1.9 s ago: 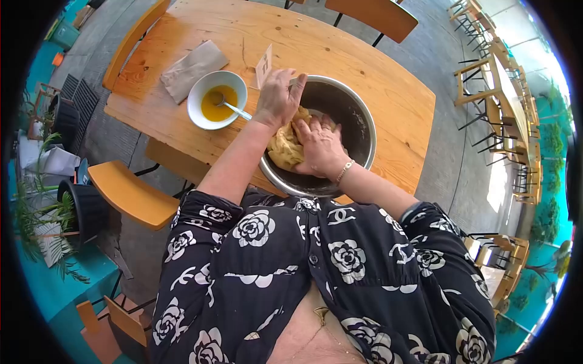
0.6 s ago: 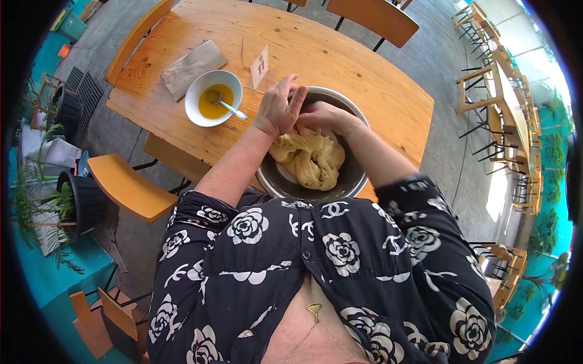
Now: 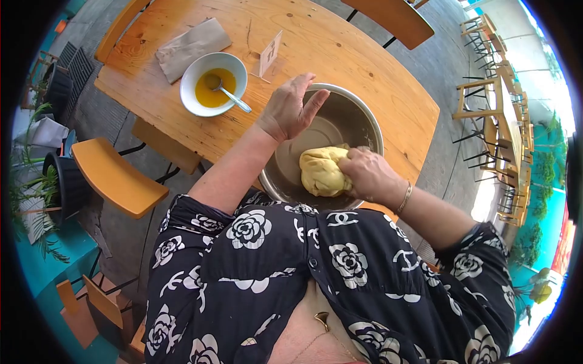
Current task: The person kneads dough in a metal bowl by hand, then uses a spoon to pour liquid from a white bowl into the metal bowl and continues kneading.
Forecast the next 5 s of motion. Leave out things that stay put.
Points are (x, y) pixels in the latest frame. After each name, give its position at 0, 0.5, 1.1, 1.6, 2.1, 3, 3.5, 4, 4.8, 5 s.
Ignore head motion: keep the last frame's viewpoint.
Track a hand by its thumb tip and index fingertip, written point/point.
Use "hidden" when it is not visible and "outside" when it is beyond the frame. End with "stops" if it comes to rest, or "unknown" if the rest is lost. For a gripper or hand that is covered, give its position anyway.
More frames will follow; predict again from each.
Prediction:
yellow dough: (325, 170) (306, 162) (312, 154) (308, 165) (301, 164) (303, 152) (301, 157) (305, 157) (317, 160) (314, 151)
left hand: (326, 93)/(312, 77) (330, 95)/(314, 77) (332, 97)/(316, 82) (332, 96)/(320, 84) (331, 97)/(320, 82) (342, 103)/(330, 86) (339, 103)/(329, 86) (341, 97)/(333, 84) (334, 89)/(328, 81) (336, 95)/(327, 80)
right hand: (348, 184)/(345, 171) (315, 146)/(312, 134) (332, 136)/(337, 133) (299, 161)/(306, 134) (319, 155)/(317, 152) (320, 167)/(328, 154) (313, 165)/(321, 161) (308, 116)/(314, 124) (320, 192)/(339, 176) (315, 170)/(331, 157)

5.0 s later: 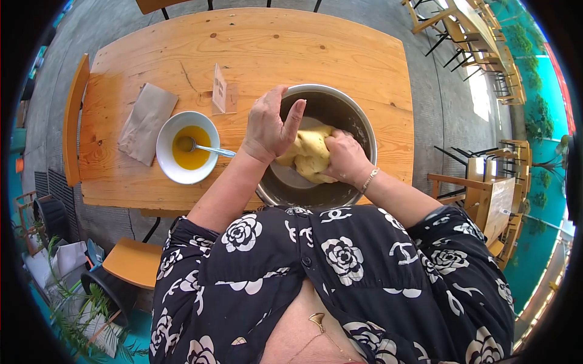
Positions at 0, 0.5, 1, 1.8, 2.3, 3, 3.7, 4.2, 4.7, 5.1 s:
yellow dough: (310, 153) (301, 135) (307, 144) (305, 153) (308, 154) (315, 125) (310, 155) (307, 147) stops
metal mixing bowl: (313, 148) (311, 144) (312, 147) (310, 143) (311, 148) (311, 139) (307, 136) (307, 136) (307, 136) (316, 140)
left hand: (305, 105)/(287, 90) (301, 94)/(283, 81) (301, 97)/(285, 88) (298, 102)/(282, 89) (302, 97)/(289, 87) (310, 100)/(297, 82) (308, 185)/(300, 142) (303, 138)/(293, 121) (310, 140)/(292, 124) (244, 111)/(260, 102)
right hand: (320, 169)/(327, 150) (300, 134)/(310, 122) (285, 110)/(293, 120) (307, 163)/(293, 133) (295, 147)/(297, 124) (339, 163)/(329, 132) (329, 170)/(320, 151) (309, 115)/(311, 110) (315, 118)/(314, 99) (266, 145)/(266, 146)

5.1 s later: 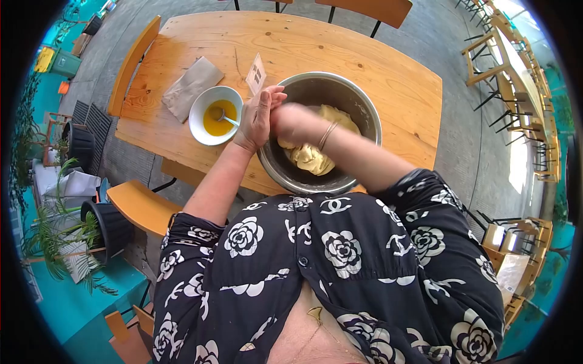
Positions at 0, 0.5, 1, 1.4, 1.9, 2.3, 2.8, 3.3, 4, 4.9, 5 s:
yellow dough: (317, 146) (317, 146) (317, 142) (316, 158) (324, 145) (324, 135) (319, 159) (332, 148) (334, 148) (315, 143) (316, 135)
metal mixing bowl: (319, 133) (321, 128) (318, 129) (316, 134) (316, 125) (320, 137) (340, 147) (340, 144) (337, 149) (321, 138) (323, 137)
left hand: (262, 88)/(282, 90) (267, 91)/(284, 88) (276, 96)/(285, 93) (297, 107)/(293, 97) (302, 107)/(298, 94) (297, 107)/(300, 95) (311, 103)/(309, 87) (320, 106)/(315, 99) (311, 97)/(310, 93) (300, 95)/(297, 94) (299, 96)/(296, 93)
right hand: (279, 131)/(280, 132) (273, 140)/(271, 138) (292, 110)/(310, 116) (325, 165)/(312, 150) (317, 138)/(314, 114) (322, 119)/(328, 109) (328, 186)/(334, 167) (336, 135)/(344, 127) (324, 113)/(331, 117) (326, 156)/(328, 152) (327, 144)/(331, 139)

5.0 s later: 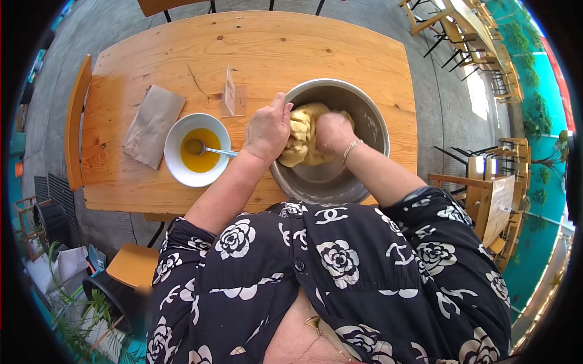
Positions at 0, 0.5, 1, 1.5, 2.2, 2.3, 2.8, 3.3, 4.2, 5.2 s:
yellow dough: (305, 135) (308, 128) (309, 125) (307, 149) (319, 119) (317, 119) (318, 133) (321, 172) (323, 136) (329, 137)
left hand: (290, 104)/(284, 101) (283, 103)/(278, 94) (284, 104)/(278, 95) (282, 107)/(277, 98) (282, 112)/(275, 101) (280, 106)/(273, 93) (281, 104)/(276, 91) (283, 104)/(277, 90) (284, 106)/(278, 92) (282, 110)/(275, 98)
right hand: (324, 143)/(325, 136) (323, 125)/(329, 113) (321, 94)/(323, 97) (309, 173)/(310, 171) (335, 109)/(344, 108) (328, 117)/(341, 111) (323, 95)/(323, 102) (348, 186)/(343, 177) (327, 119)/(328, 111) (339, 102)/(345, 108)

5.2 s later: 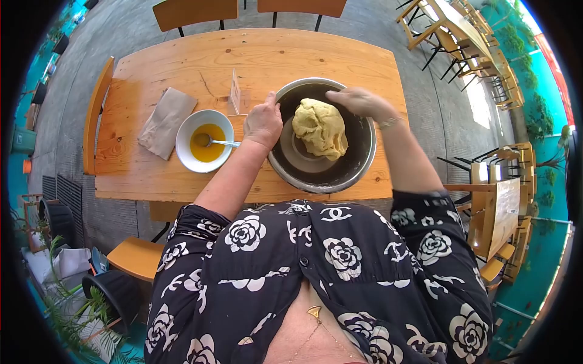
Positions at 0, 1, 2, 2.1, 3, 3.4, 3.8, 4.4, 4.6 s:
yellow dough: (320, 128) (298, 137) (358, 85) (337, 99) (309, 139) (319, 147) (306, 130) (314, 138) (308, 139)
right hand: (326, 96)/(334, 104) (310, 130)/(303, 110) (367, 98)/(362, 66) (334, 110)/(329, 100) (293, 132)/(287, 120) (339, 153)/(338, 148) (302, 114)/(299, 107) (344, 140)/(327, 122) (329, 141)/(316, 130)

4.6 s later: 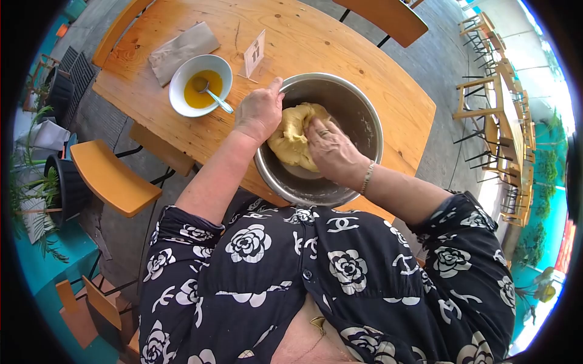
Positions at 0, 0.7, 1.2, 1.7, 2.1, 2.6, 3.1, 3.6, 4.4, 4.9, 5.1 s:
yellow dough: (297, 136) (295, 137) (309, 148) (314, 170) (333, 159) (299, 135) (309, 134) (305, 163) (310, 138) (313, 138) (313, 132)
left hand: (281, 94)/(279, 84) (281, 95)/(278, 89) (281, 100)/(279, 90) (279, 101)/(277, 88) (281, 103)/(277, 87) (279, 103)/(273, 88) (279, 105)/(274, 90) (278, 106)/(272, 93) (283, 111)/(276, 97) stops
right hand: (318, 151)/(312, 133) (307, 134)/(306, 128) (332, 130)/(333, 123) (309, 181)/(299, 154) (356, 179)/(356, 158) (305, 119)/(300, 105) (333, 111)/(336, 117) (318, 170)/(327, 150) (322, 110)/(326, 107) (336, 166)/(341, 161) (336, 144)/(337, 141)

